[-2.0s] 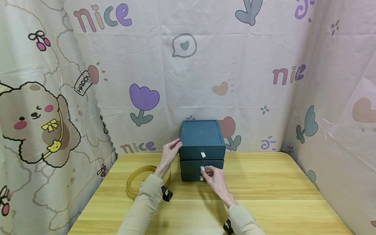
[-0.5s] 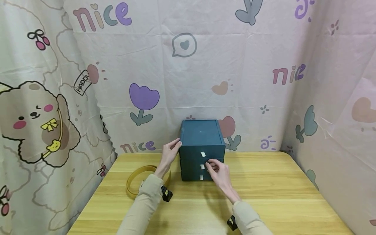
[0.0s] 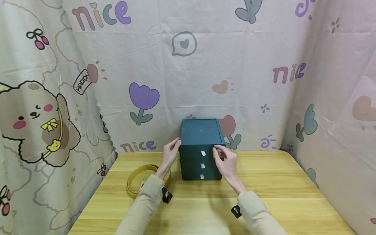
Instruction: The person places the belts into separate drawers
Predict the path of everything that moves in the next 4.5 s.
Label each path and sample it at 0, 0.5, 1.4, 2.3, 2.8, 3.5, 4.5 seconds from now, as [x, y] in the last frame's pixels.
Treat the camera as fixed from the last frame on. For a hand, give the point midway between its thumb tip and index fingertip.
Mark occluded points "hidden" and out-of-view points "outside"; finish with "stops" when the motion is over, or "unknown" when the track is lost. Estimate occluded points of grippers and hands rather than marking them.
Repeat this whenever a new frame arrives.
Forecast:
left hand: [175, 140] [169, 144] [195, 178] [200, 180] [200, 181] [201, 184] [200, 189]
right hand: [211, 149] [220, 138] stops

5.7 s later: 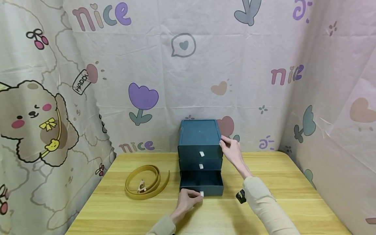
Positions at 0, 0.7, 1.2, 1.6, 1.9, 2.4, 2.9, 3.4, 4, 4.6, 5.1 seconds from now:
left hand: [199, 201] [199, 205] [199, 207] [200, 211] [200, 212] [200, 214] [200, 214] [186, 200] [158, 179] [157, 182] [158, 183]

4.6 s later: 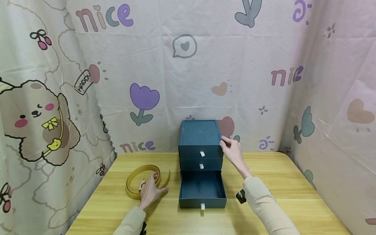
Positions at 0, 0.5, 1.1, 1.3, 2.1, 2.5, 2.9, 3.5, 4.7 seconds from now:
yellow leather belt: [146, 181] [150, 180] [152, 180] [152, 180] [154, 179] [155, 178] [154, 177] [152, 173] [168, 177]
left hand: [157, 182] [158, 183] [162, 184] [162, 184] [162, 183] [162, 183] [159, 182] [156, 181] [169, 190]

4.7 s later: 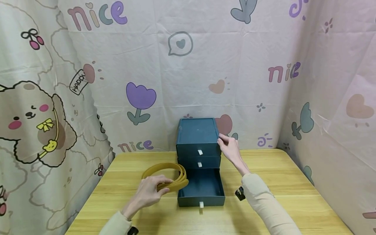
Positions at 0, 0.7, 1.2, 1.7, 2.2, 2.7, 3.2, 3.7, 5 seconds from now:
yellow leather belt: [165, 177] [181, 180] [191, 181] [198, 182] stops
left hand: [167, 189] [183, 193] [194, 194] [203, 192] [206, 192] [208, 191] [204, 192] [203, 190] [202, 194]

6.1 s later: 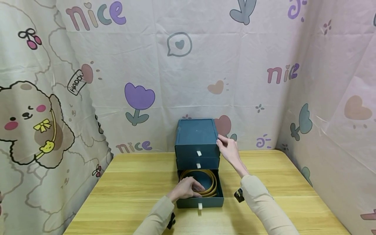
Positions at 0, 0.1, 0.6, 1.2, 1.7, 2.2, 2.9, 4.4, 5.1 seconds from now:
left hand: [200, 196] [200, 196] [201, 193] [201, 190] [199, 192] [194, 202] [197, 214] [197, 207] [198, 201]

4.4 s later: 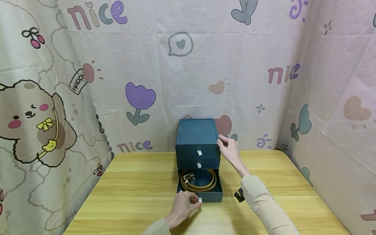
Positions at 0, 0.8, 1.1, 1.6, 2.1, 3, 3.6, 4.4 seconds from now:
teal drawer with white pull tab: [200, 187] [200, 184] [199, 184] [199, 182] [199, 181] [199, 180] [199, 178] [199, 177]
left hand: [198, 206] [198, 200] [198, 198] [197, 196] [197, 194] [196, 189] [196, 187] [196, 184]

